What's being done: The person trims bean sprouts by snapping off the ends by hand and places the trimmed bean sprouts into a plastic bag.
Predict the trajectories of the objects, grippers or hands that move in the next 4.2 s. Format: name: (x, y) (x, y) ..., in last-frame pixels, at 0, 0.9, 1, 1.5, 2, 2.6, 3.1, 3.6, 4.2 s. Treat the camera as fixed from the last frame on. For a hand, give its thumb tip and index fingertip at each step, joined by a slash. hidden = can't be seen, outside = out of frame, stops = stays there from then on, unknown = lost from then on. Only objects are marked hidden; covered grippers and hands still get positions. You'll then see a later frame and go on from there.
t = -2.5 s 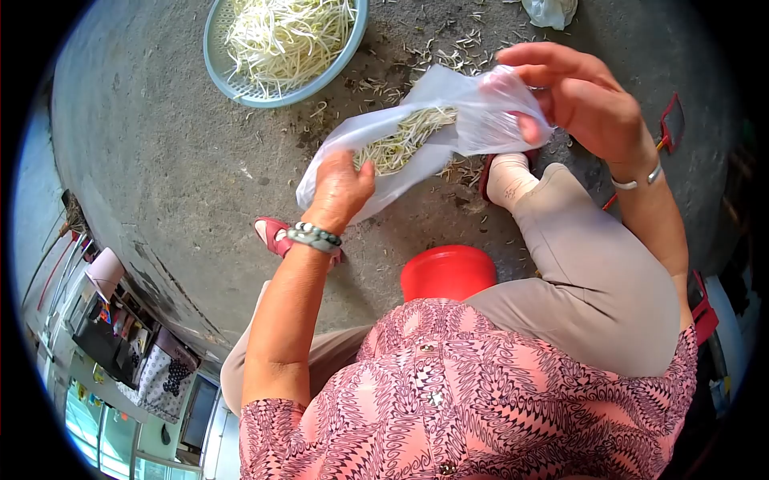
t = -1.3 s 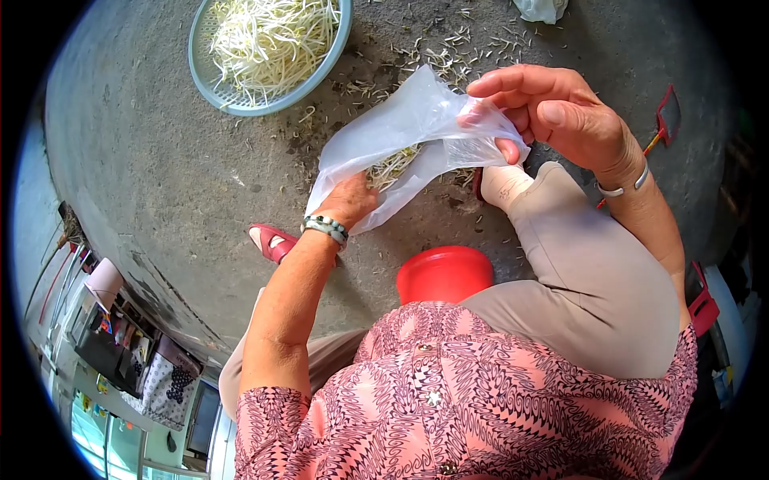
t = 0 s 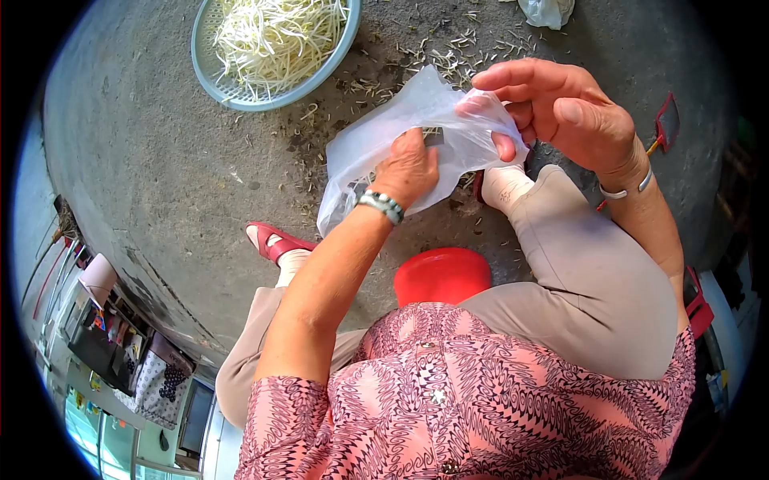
translucent white plastic bag with sprouts: (415, 142) (421, 132) (420, 131) (423, 132) (425, 140) (415, 140) (384, 372) (326, 397) (326, 397)
handful of bean sprouts: hidden (431, 130) (432, 129) (432, 131) (414, 146) (395, 231) outside (234, 459) (249, 443)
left hand: (431, 153)/(420, 127) (434, 141)/(434, 127) (433, 140)/(429, 126) (425, 131)/(418, 126) (412, 121)/(423, 134) (398, 194)/(414, 198) outside (196, 453)/(204, 465) (208, 432)/(217, 442)
right hand: (571, 110)/(478, 83) (579, 96)/(493, 72) (579, 94)/(493, 71) (575, 92)/(492, 73) (558, 92)/(485, 75) (524, 79)/(480, 62) outside outside outside

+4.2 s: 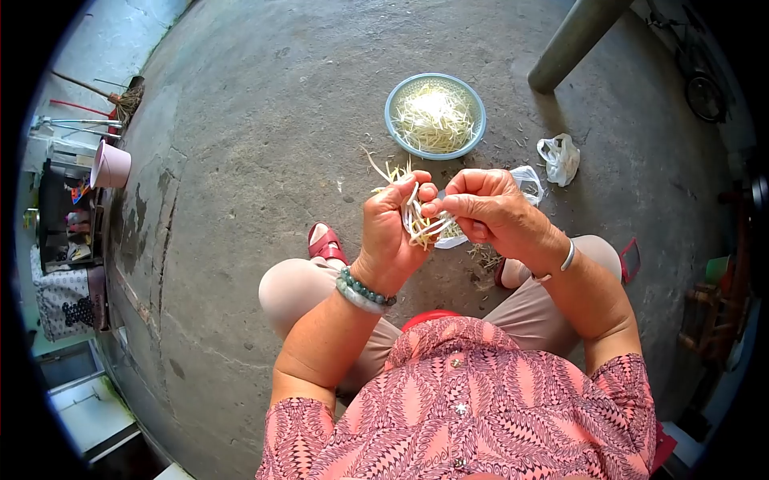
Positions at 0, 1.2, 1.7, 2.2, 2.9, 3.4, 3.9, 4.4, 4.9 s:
handful of bean sprouts: (413, 209) (430, 226) (442, 233) (447, 238) (440, 239) (435, 244) stops
left hand: (406, 176)/(422, 176) (447, 212)/(453, 215) (465, 227)/(467, 234) (468, 239)/(473, 243) (460, 230)/(466, 241) (454, 241)/(464, 252) (455, 251)/(461, 259) stops
right hand: (446, 197)/(448, 207) (489, 202)/(486, 199) (476, 197)/(475, 208) (468, 225)/(467, 222) (477, 208)/(480, 206) (457, 224)/(450, 220) (453, 237)/(451, 231) (456, 229)/(454, 230) (458, 227)/(458, 221)

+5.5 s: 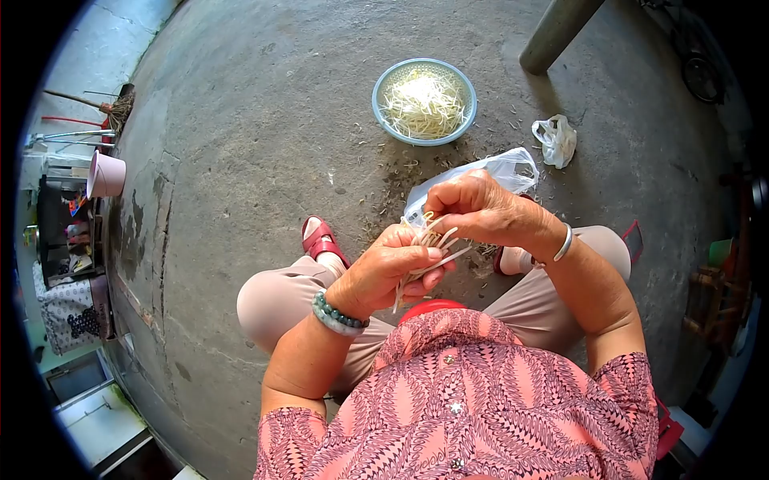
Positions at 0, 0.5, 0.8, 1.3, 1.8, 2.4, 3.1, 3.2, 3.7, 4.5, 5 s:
handful of bean sprouts: (419, 246) (413, 249) (414, 251) (414, 253) (415, 249) (383, 215) (361, 203) (359, 201) (376, 197) stops
left hand: (436, 250)/(451, 265) (432, 243)/(442, 260) (433, 246)/(442, 262) (427, 250)/(445, 257) (410, 224)/(440, 232) (360, 197)/(401, 177) (335, 192)/(362, 163) (333, 190)/(357, 163) (357, 186)/(373, 164) (348, 182)/(360, 164) (367, 185)/(377, 169)
right hand: (439, 225)/(436, 222) (444, 219)/(439, 204) (443, 212)/(445, 207) (409, 235)/(406, 221) (408, 203)/(383, 212) (437, 180)/(426, 172) (413, 245)/(410, 236) (407, 253)/(407, 243) (411, 228)/(413, 238) (405, 260)/(408, 252) (403, 223)/(399, 215)

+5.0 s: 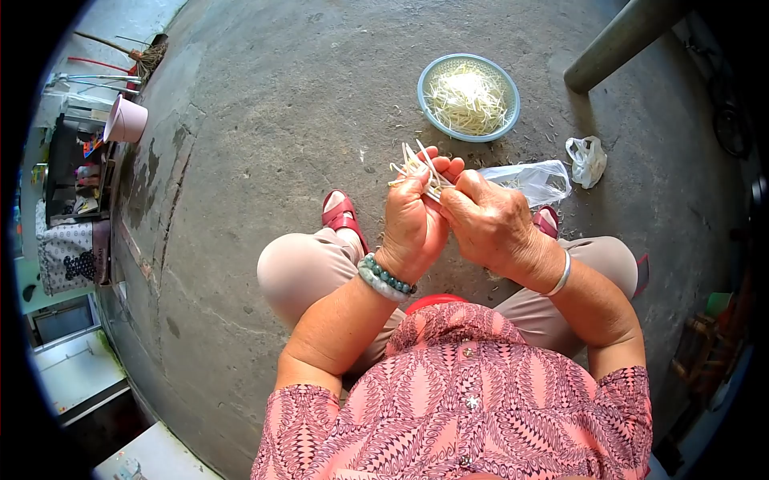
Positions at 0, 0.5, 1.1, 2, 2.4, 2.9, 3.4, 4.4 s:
handful of bean sprouts: (423, 176) (426, 183) (430, 185) (417, 180) (405, 177) (406, 184) (444, 204) (455, 223)
left hand: (422, 166)/(433, 152) (422, 165)/(430, 151) (429, 167)/(438, 153) (403, 157)/(416, 141) (391, 154)/(400, 136) (399, 167)/(407, 154) (431, 181)/(458, 175) (462, 199)/(480, 201)
right hand: (454, 209)/(454, 201) (466, 199)/(472, 196) (470, 176)/(474, 174) (438, 228)/(431, 222) (457, 227)/(458, 231) (497, 193)/(490, 198) (471, 207)/(472, 202) (485, 181)/(484, 175)

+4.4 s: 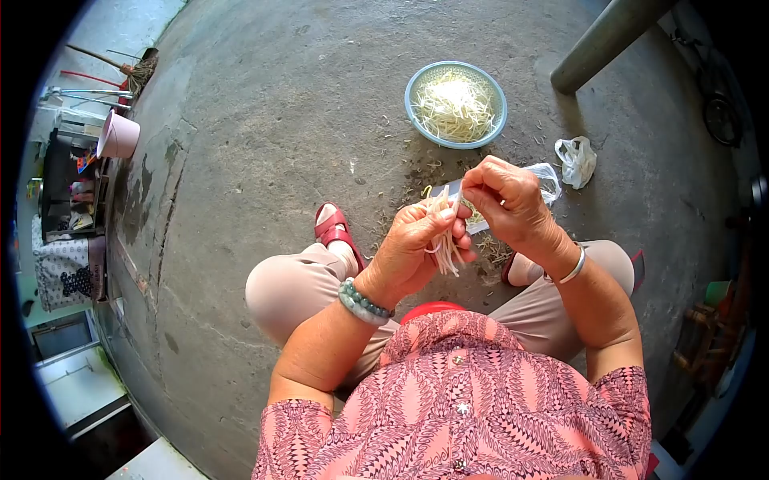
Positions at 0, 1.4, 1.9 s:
handful of bean sprouts: (442, 233) (417, 201) (425, 205)
left hand: (448, 209)/(467, 210) (404, 182)/(419, 169) (411, 185)/(423, 177)
right hand: (471, 190)/(470, 184) (449, 220)/(456, 214) (457, 197)/(459, 198)

